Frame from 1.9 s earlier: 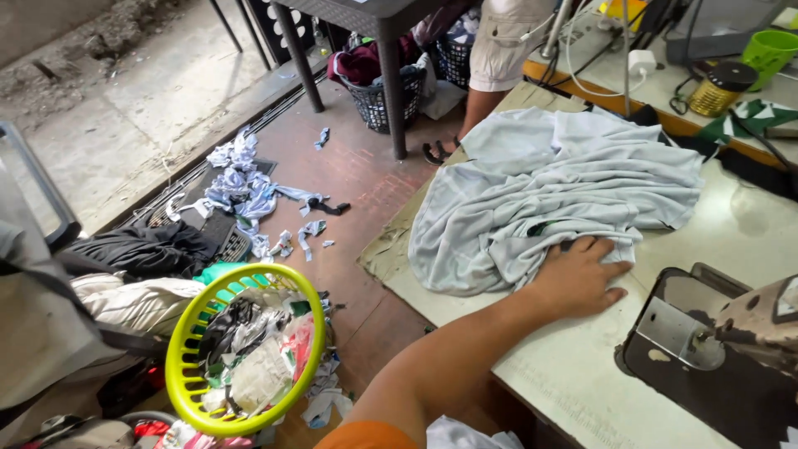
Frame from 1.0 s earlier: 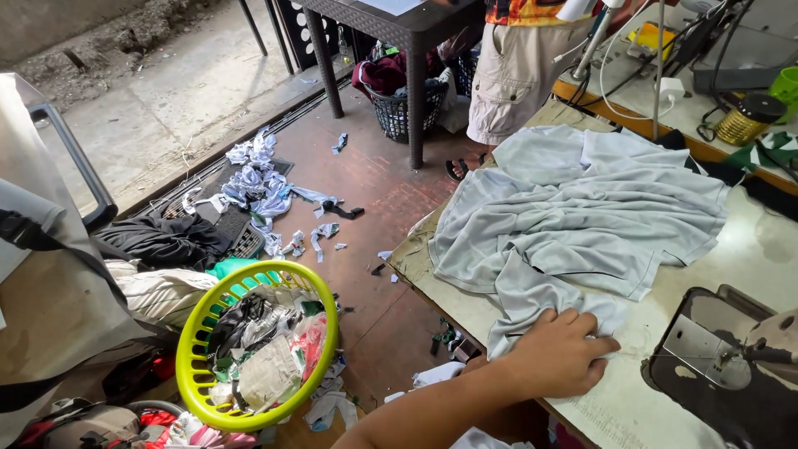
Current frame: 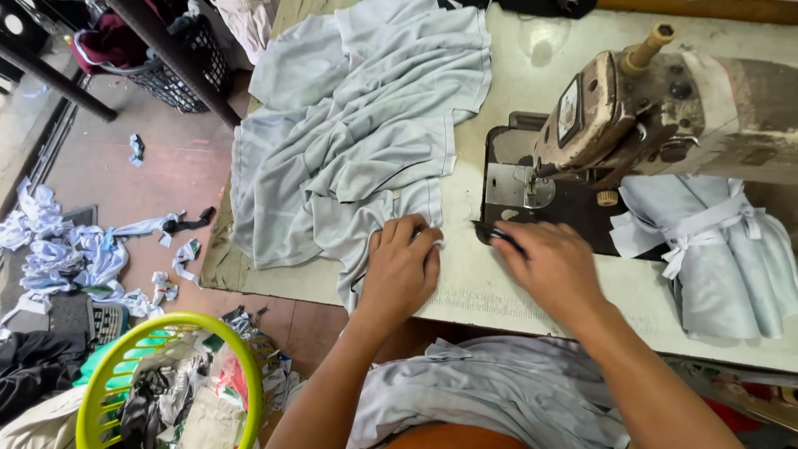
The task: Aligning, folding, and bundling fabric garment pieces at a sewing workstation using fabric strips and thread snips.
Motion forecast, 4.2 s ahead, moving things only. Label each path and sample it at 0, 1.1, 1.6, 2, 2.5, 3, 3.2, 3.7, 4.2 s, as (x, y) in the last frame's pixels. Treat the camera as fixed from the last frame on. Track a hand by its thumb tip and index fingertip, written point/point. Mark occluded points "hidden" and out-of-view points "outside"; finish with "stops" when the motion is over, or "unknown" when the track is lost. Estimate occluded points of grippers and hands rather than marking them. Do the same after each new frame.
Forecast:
light grey shirt: (362, 131) (383, 302) (388, 395) outside (488, 406) (555, 421) (505, 420) (375, 418) (375, 418)
blue thread snips: (496, 234) (621, 249) stops
tied bundle of pale fabric pieces: (711, 249) (711, 249) (711, 249) (711, 249) (711, 249) (780, 357) (553, 423) (483, 353) (506, 361)
left hand: (434, 249)/(437, 238) outside unknown
right hand: (499, 242)/(499, 227) (501, 332)/(501, 273) (484, 377)/(465, 336) outside (702, 306)/outside outside outside/(677, 434) (544, 403)/(540, 356) (524, 395)/(525, 358)

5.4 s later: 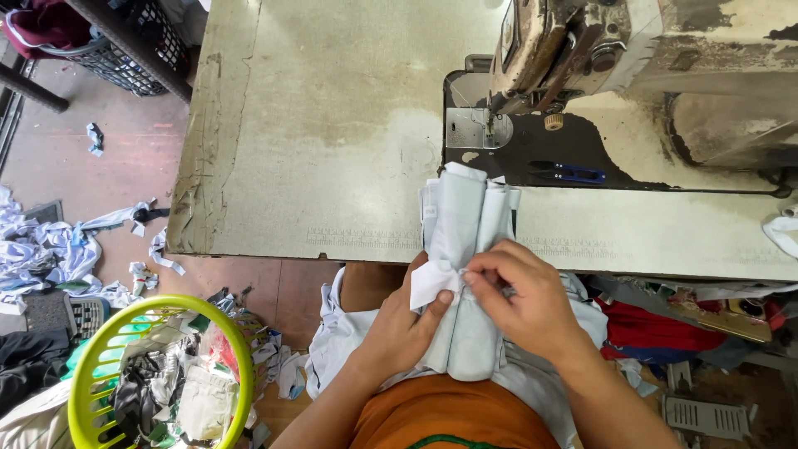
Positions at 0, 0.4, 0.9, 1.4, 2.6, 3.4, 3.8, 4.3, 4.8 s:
blue thread snips: (571, 173) (571, 173) (571, 173) (571, 173) (571, 173) (562, 178) (558, 180) (457, 231) (467, 196)
tied bundle of pale fabric pieces: (466, 272) (486, 273) (456, 231) (427, 235) (414, 231) (404, 219) (418, 213) (396, 214) (408, 225)
left hand: (447, 293)/(427, 254) (462, 286)/(454, 252) (404, 231)/(424, 213) (379, 181)/(405, 197) (371, 132)/(379, 149) (380, 183)/(385, 164) (407, 219)/(414, 192) (387, 213)/(382, 195) (422, 224)/(411, 210)
right hand: (470, 275)/(470, 275) (561, 256)/(564, 247) (465, 263)/(483, 207) (446, 257)/(446, 219) (439, 224)/(444, 211) (552, 190)/(548, 173) (573, 177)/(564, 174) (455, 257)/(449, 216) (456, 205)/(466, 171)

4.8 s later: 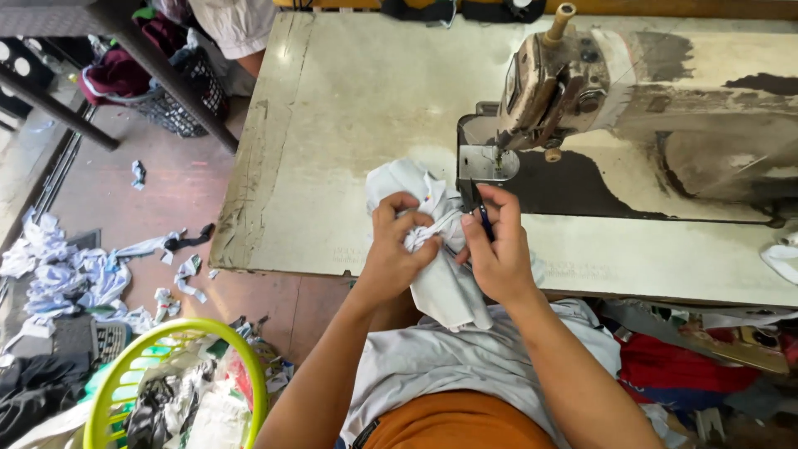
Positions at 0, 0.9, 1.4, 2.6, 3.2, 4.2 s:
blue thread snips: (479, 212) (444, 237) (481, 243) (599, 210) stops
tied bundle of pale fabric pieces: (426, 239) (431, 230) (431, 238) (465, 224) (458, 229) (541, 294)
small roll of white fabric with green trim: hidden hidden hidden (399, 222) (367, 224) hidden
left hand: (439, 239)/(429, 227) (425, 241)/(409, 223) (419, 242)/(406, 225) (399, 220)/(375, 184) (360, 214)/(360, 178) (596, 331)/(536, 272)
right hand: (469, 220)/(478, 192) (444, 245)/(444, 223) (474, 244)/(475, 225) (513, 222)/(501, 199) (503, 228)/(496, 196) (625, 362)/(630, 291)

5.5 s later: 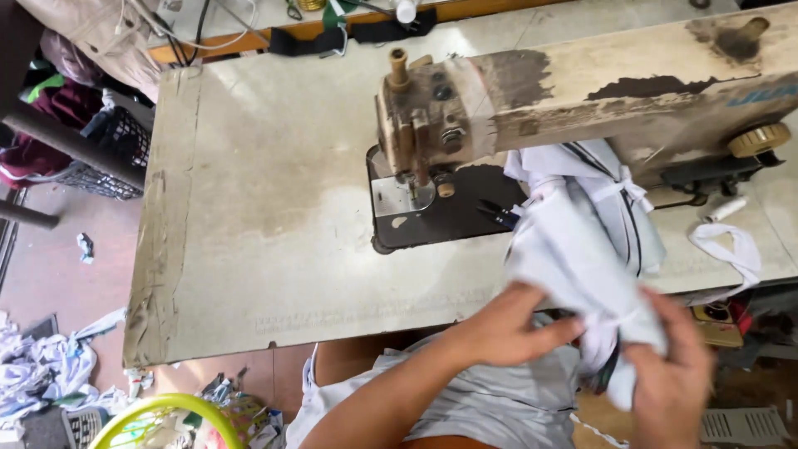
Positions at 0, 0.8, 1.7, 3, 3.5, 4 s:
small roll of white fabric with green trim: (580, 281) (365, 375) (343, 383) (437, 394) (424, 388) (403, 394)
left hand: (574, 325)/(568, 311) (364, 387)/(378, 347) (354, 396)/(355, 354) (426, 427)/(427, 381) (414, 416)/(416, 374) (394, 422)/(397, 387)
right hand: (626, 338)/(636, 291) (379, 411)/(397, 401) outside unknown

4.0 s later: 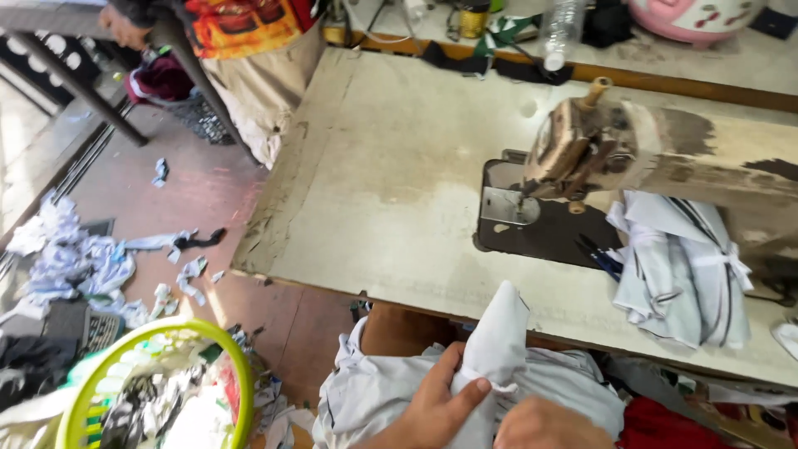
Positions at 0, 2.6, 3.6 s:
small roll of white fabric with green trim: (491, 362) (438, 192) (425, 208)
left hand: (485, 379)/(480, 357) (443, 239)/(433, 193) (360, 201)/(371, 188)

